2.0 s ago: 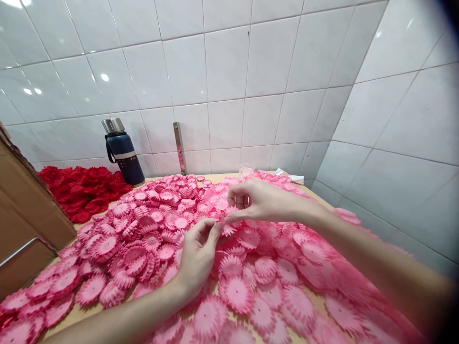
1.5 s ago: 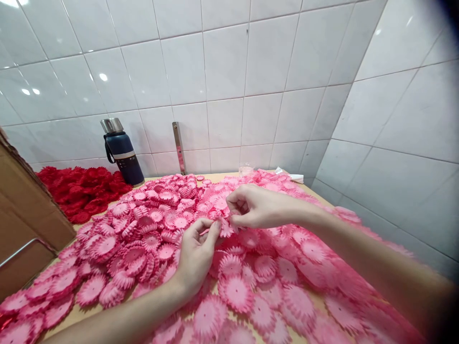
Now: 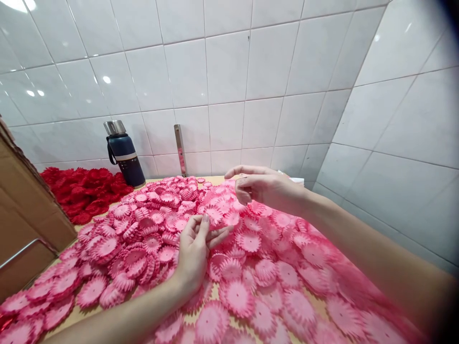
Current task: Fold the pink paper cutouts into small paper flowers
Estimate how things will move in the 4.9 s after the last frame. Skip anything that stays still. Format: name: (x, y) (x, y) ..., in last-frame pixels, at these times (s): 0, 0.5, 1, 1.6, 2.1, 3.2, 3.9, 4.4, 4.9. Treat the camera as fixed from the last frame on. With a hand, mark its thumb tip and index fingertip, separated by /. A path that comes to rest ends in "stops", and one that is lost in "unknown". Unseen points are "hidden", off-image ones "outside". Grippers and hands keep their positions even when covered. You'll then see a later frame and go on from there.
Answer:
small stack of pink paper cutouts: (213, 220) (214, 219) (220, 229) (226, 220) (222, 222) (251, 263) stops
left hand: (211, 216)/(209, 226) (213, 217)/(213, 227) (224, 226)/(228, 230) (225, 223)/(222, 235) (221, 219)/(224, 225) (245, 253)/(247, 264) (255, 263)/(253, 261) (250, 260)/(257, 265) (248, 258)/(256, 265)
right hand: (236, 184)/(227, 180) (235, 201)/(228, 187) (217, 236)/(229, 233) (244, 203)/(252, 205) (246, 185)/(254, 184) (260, 285)/(263, 271) (267, 277)/(258, 274) (262, 273)/(257, 273) (266, 272)/(259, 274)

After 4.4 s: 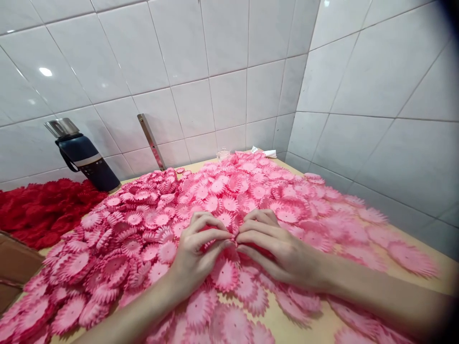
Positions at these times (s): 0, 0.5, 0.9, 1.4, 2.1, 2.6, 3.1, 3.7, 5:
small stack of pink paper cutouts: (234, 240) (234, 241) (225, 232) (235, 237) (240, 249) (238, 244) (220, 242) (236, 239) (237, 243)
left hand: (230, 240)/(236, 243) (228, 238)/(236, 243) (223, 233)/(226, 243) (230, 241)/(235, 247) (250, 269)/(231, 249) (249, 264)/(233, 251) (214, 234)/(217, 250) (240, 256)/(232, 237) (232, 245)/(235, 249)
right hand: (241, 249)/(237, 250) (244, 247)/(238, 251) (253, 236)/(249, 243) (243, 239)/(247, 246) (245, 242)/(249, 250) (241, 246)/(253, 249) (253, 237)/(257, 247) (241, 235)/(237, 237) (242, 243)/(243, 253)

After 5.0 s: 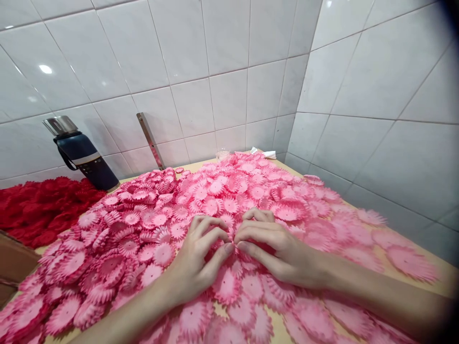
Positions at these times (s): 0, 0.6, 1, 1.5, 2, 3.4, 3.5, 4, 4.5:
small stack of pink paper cutouts: (234, 244) (229, 238) (228, 235) (223, 231) (231, 236) (221, 252) (221, 250) (229, 237) (214, 244)
left hand: (229, 246)/(232, 250) (223, 240)/(226, 251) (221, 239)/(227, 246) (217, 237)/(220, 245) (219, 241)/(228, 235) (216, 248)/(218, 255) (215, 243)/(215, 249) (228, 236)/(218, 244) (217, 241)/(204, 265)
right hand: (239, 245)/(240, 255) (242, 241)/(238, 248) (243, 236)/(245, 247) (245, 231)/(249, 242) (240, 239)/(241, 244) (239, 227)/(247, 240) (241, 226)/(247, 239) (240, 236)/(244, 245) (249, 215)/(258, 229)

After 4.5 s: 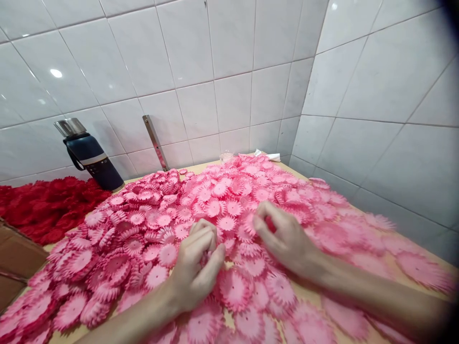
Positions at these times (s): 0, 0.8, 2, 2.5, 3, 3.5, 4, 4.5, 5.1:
small stack of pink paper cutouts: (219, 246) (228, 241) (233, 242) (232, 245) (223, 233) (231, 237) (231, 239) (235, 244) (228, 232)
left hand: (221, 243)/(209, 267) (218, 237)/(223, 245) (229, 241)/(236, 245) (227, 239)/(234, 246) (213, 230)/(218, 241) (219, 236)/(223, 230) (229, 240)/(228, 230) (228, 245)/(229, 255) (228, 243)/(221, 223)
right hand: (254, 218)/(263, 232) (242, 239)/(235, 241) (240, 247)/(237, 250) (245, 243)/(244, 249) (256, 225)/(258, 232) (250, 248)/(246, 252) (252, 252)/(243, 252) (245, 241)/(246, 249) (251, 234)/(248, 228)

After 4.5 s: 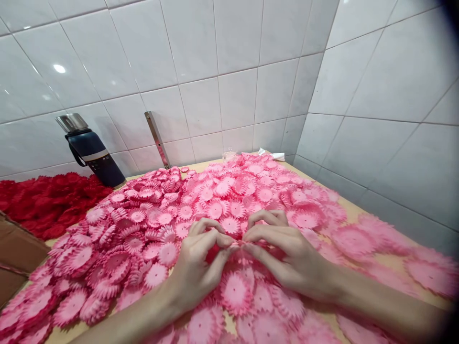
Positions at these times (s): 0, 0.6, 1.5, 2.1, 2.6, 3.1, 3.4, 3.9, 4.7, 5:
small stack of pink paper cutouts: (237, 245) (230, 232) (230, 243) (203, 220) hidden hidden hidden hidden hidden hidden
pink paper cutout: hidden hidden hidden hidden hidden (194, 163) (180, 169) (144, 134) hidden hidden
left hand: (230, 245)/(231, 255) (230, 243)/(224, 222) (223, 239)/(234, 252) (203, 223)/(211, 208) (182, 164)/(181, 155) (198, 167)/(185, 163) (200, 176)/(192, 178) (154, 131)/(146, 146) (161, 201)/(172, 189) (166, 193)/(167, 187)
right hand: (248, 242)/(248, 250) (254, 234)/(251, 228) (247, 252)/(239, 254) (261, 218)/(262, 226) (219, 185)/(231, 173) (186, 171)/(194, 151) (182, 167)/(197, 152) (204, 127)/(224, 126) (203, 187)/(203, 191) (201, 178)/(198, 156)

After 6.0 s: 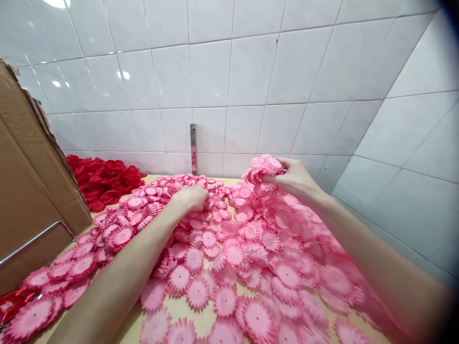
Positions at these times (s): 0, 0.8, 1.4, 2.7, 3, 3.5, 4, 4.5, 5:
left hand: (210, 206)/(210, 200) (212, 219)/(222, 211) (215, 192)/(219, 192) (235, 169)/(221, 189) (230, 189)/(227, 175) (230, 189)/(226, 189) (223, 192)/(219, 192) stops
right hand: (261, 178)/(260, 171) (231, 215)/(230, 214) (222, 232)/(218, 237) (241, 189)/(243, 195) (240, 193)/(243, 185) (237, 184)/(237, 178) (236, 202)/(226, 201) (215, 222)/(215, 230) (212, 223)/(211, 228)

